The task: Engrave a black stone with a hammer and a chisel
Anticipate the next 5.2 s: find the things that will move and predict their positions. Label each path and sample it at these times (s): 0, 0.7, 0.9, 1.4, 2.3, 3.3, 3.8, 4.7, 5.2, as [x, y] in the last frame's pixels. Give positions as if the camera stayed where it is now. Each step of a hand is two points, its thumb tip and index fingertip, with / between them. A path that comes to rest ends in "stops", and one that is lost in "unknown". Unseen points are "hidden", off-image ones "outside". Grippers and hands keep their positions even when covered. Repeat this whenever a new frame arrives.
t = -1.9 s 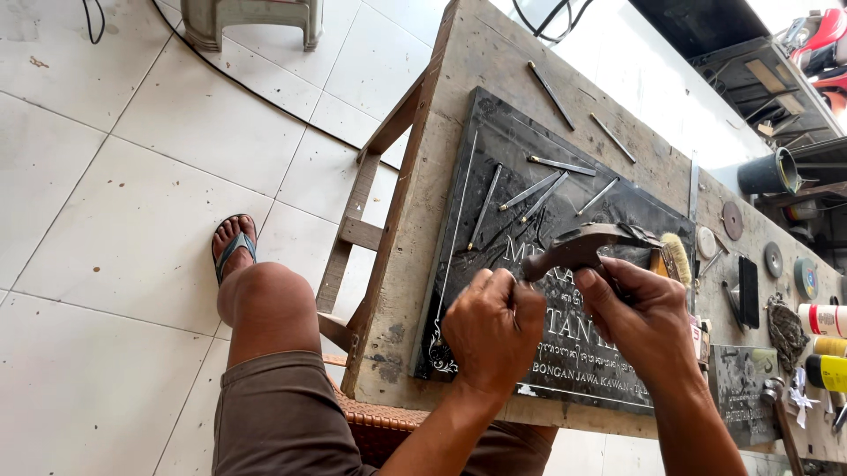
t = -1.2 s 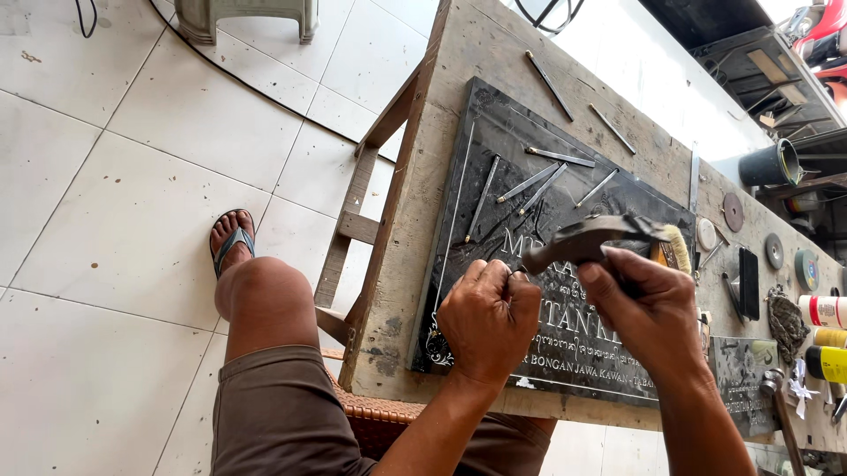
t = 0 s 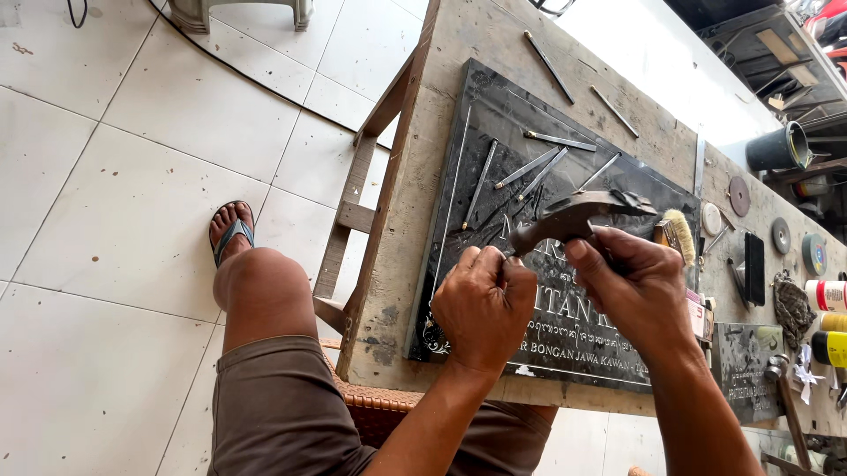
claw hammer: [574, 217] [555, 285] [562, 282] [563, 282] [607, 281] [578, 249] [578, 236] [553, 278] [508, 234]
thin steel chisel: [504, 260] [333, 220] [345, 235] [401, 273] [483, 297] [456, 272] [462, 284] [313, 194] [405, 281]
left hand: [507, 266]/[501, 289] [379, 271]/[367, 219] [376, 263]/[362, 234] [419, 296]/[413, 286] [465, 318]/[468, 305] [459, 296]/[454, 287] [455, 305]/[446, 286] [353, 223]/[354, 216] [432, 292]/[418, 291]
right hand: [582, 247]/[572, 241] [552, 307]/[538, 298] [551, 311]/[541, 306] [548, 309]/[545, 321] [597, 309]/[598, 299] [577, 285]/[574, 276] [586, 267]/[577, 262] [551, 303]/[541, 301] [528, 278]/[522, 252]

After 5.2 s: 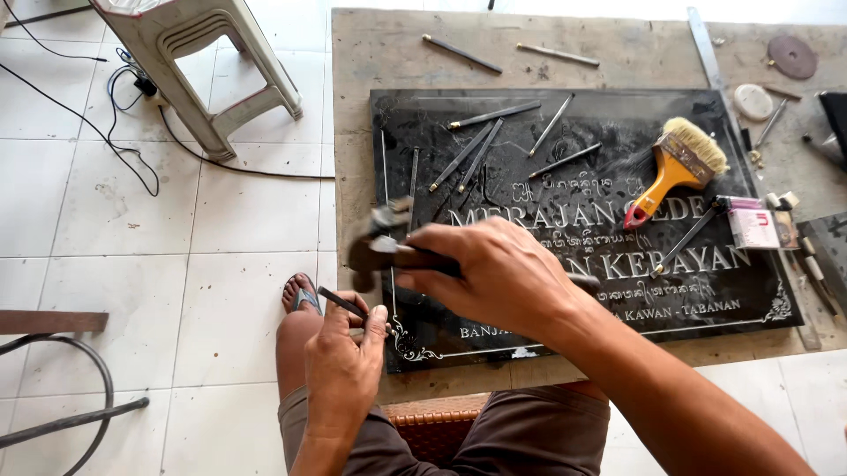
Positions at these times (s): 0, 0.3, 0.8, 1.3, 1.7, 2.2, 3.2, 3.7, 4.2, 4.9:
claw hammer: [377, 246] [332, 215] [384, 183] [418, 197] [463, 196] [518, 242] [474, 256] [374, 270] [369, 210] [439, 193]
thin steel chisel: [352, 309] [361, 299] [380, 284] [401, 282] [421, 285] [403, 292] [366, 307] [367, 320] [380, 291] [407, 286]
left hand: [382, 311]/[368, 314] [385, 305]/[370, 302] [399, 303]/[382, 296] [407, 306]/[392, 295] [416, 310]/[397, 295] [387, 314]/[367, 291] [391, 315]/[378, 311] [385, 310]/[370, 300] [394, 307]/[376, 296] [409, 314]/[390, 302]
right hand: [403, 278]/[411, 253] [368, 242]/[389, 230] [411, 231]/[426, 230] [440, 235]/[463, 245] [478, 246]/[476, 240] [523, 274]/[521, 287] [488, 294]/[491, 291] [402, 298]/[407, 259] [396, 244]/[410, 238] [453, 240]/[455, 240]

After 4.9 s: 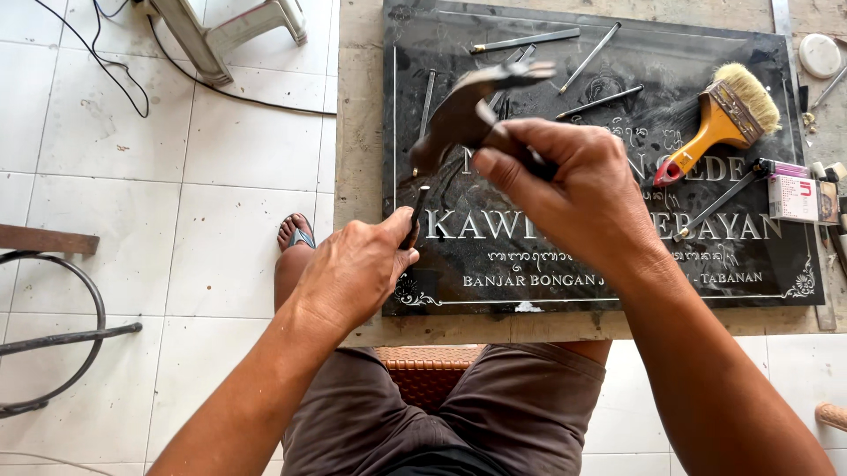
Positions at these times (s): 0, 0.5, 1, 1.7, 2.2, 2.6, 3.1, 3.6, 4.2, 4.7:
claw hammer: [463, 112] [483, 122] [480, 131] [494, 122] [522, 199] [518, 197] [478, 202] [313, 135] [351, 125] [381, 130]
thin steel chisel: [413, 226] [409, 225] [423, 229] [374, 184] [252, 216] [260, 227] [351, 254] [360, 236] [384, 220] [356, 231]
left hand: [413, 256]/[394, 242] [410, 254]/[393, 240] [416, 262]/[401, 244] [373, 237]/[377, 230] [255, 217]/[270, 211] [291, 235]/[305, 226] [384, 261]/[369, 255] [385, 246]/[375, 247] [401, 242]/[382, 227] [386, 253]/[367, 218]
right hand: [474, 169]/[475, 172] [494, 171]/[493, 162] [493, 175]/[495, 178] [504, 176]/[502, 178] [519, 234]/[512, 236] [516, 233]/[511, 241] [487, 236]/[494, 247] [344, 171]/[385, 167] [376, 144]/[408, 149] [407, 172]/[416, 159]

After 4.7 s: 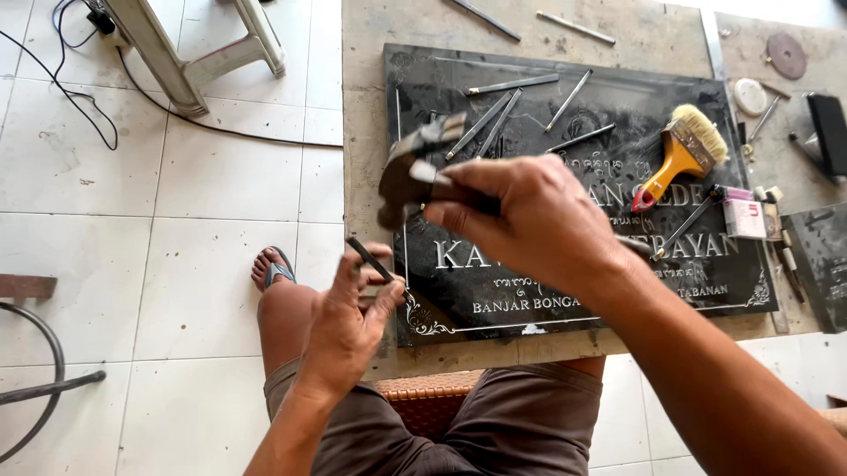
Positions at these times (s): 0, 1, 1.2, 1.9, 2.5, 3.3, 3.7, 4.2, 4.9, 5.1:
claw hammer: [408, 173] [405, 149] [423, 151] [568, 239] [558, 236] [608, 259] [672, 314] [651, 313] [601, 271] [590, 255]
thin steel chisel: [377, 266] [404, 253] [409, 252] [356, 189] [465, 214] stops
thin steel chisel: [433, 150] [433, 150] [433, 150] [433, 150] [430, 144] [534, 275] [510, 311] [510, 306] [497, 281] [493, 272]
left hand: [401, 285]/[383, 252] [404, 281]/[412, 276] [411, 280]/[414, 274] [337, 192]/[340, 191] [438, 179]/[414, 182] [535, 301]/[540, 287] [511, 324]/[498, 325] [509, 310]/[489, 323] [504, 286]/[484, 305] [498, 277]/[481, 300]
right hand: [435, 211]/[439, 198] [423, 198]/[445, 209] [439, 196]/[457, 206] [560, 267]/[548, 262] [553, 267]/[541, 260] [598, 289]/[585, 278] [654, 338]/[643, 323] [636, 337]/[622, 339] [602, 291]/[592, 288] [593, 278]/[583, 283]

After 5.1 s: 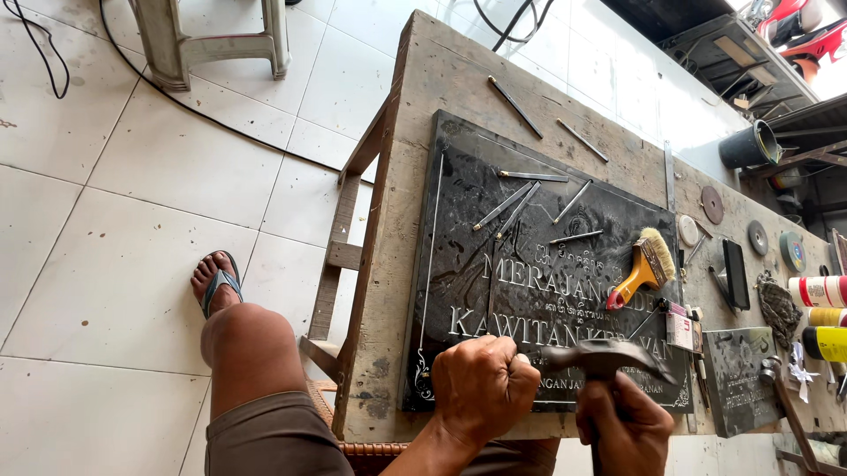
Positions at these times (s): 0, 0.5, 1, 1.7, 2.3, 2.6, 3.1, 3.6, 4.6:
claw hammer: [600, 358] [591, 330] [587, 289] [561, 279] [615, 399] [622, 414] [612, 384] [607, 346] [624, 375]
thin steel chisel: [521, 360] [511, 351] [499, 336] [491, 331] [537, 416] [538, 417] [531, 392] [529, 368] [537, 377]
left hand: [517, 363]/[495, 381] [506, 350]/[490, 369] [496, 338]/[486, 356] [493, 333]/[492, 355] [532, 413]/[514, 413] [527, 414]/[512, 414] [528, 384]/[508, 389] [523, 361]/[505, 370] [534, 387]/[513, 399]
right hand: [601, 381]/[588, 382] [586, 357]/[576, 361] [574, 332]/[563, 323] [561, 315]/[554, 316] [601, 417]/[591, 408] [609, 433]/[593, 428] [599, 402]/[594, 421] [593, 374]/[581, 372] [612, 393]/[599, 406]

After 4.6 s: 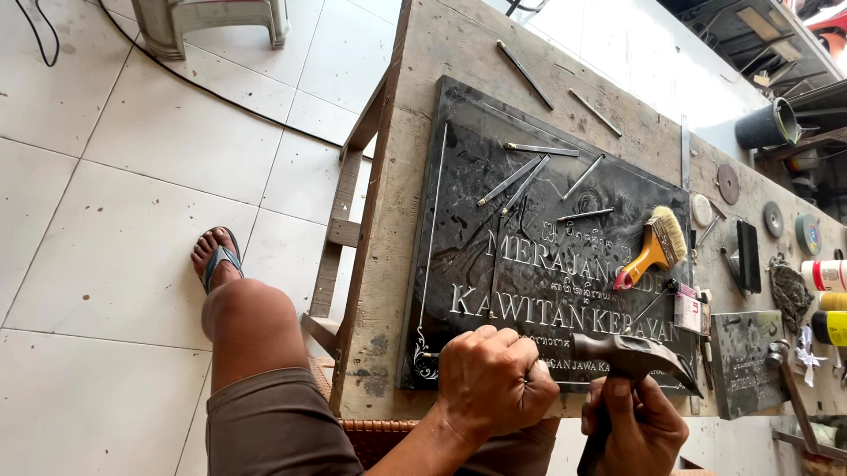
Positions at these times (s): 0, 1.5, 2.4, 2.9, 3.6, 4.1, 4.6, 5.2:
claw hammer: [630, 357] [581, 279] [551, 243] [563, 298] [604, 348] [610, 348] [578, 316] [575, 276]
thin steel chisel: [540, 358] [505, 305] [484, 290] [317, 293] [480, 339] [478, 341] [471, 326] [467, 314]
left hand: [536, 367]/[513, 379] [503, 314]/[493, 334] [482, 295]/[480, 319] [360, 299]/[338, 278] [437, 339]/[457, 336] [448, 345]/[451, 344] [453, 352]/[455, 335] [453, 344]/[448, 328]
right hand: [617, 375]/[603, 387] [591, 305]/[582, 300] [556, 273]/[548, 267] [560, 321]/[546, 320] [591, 378]/[583, 366] [587, 376]/[578, 380] [585, 339]/[580, 334] [576, 305]/[569, 299]

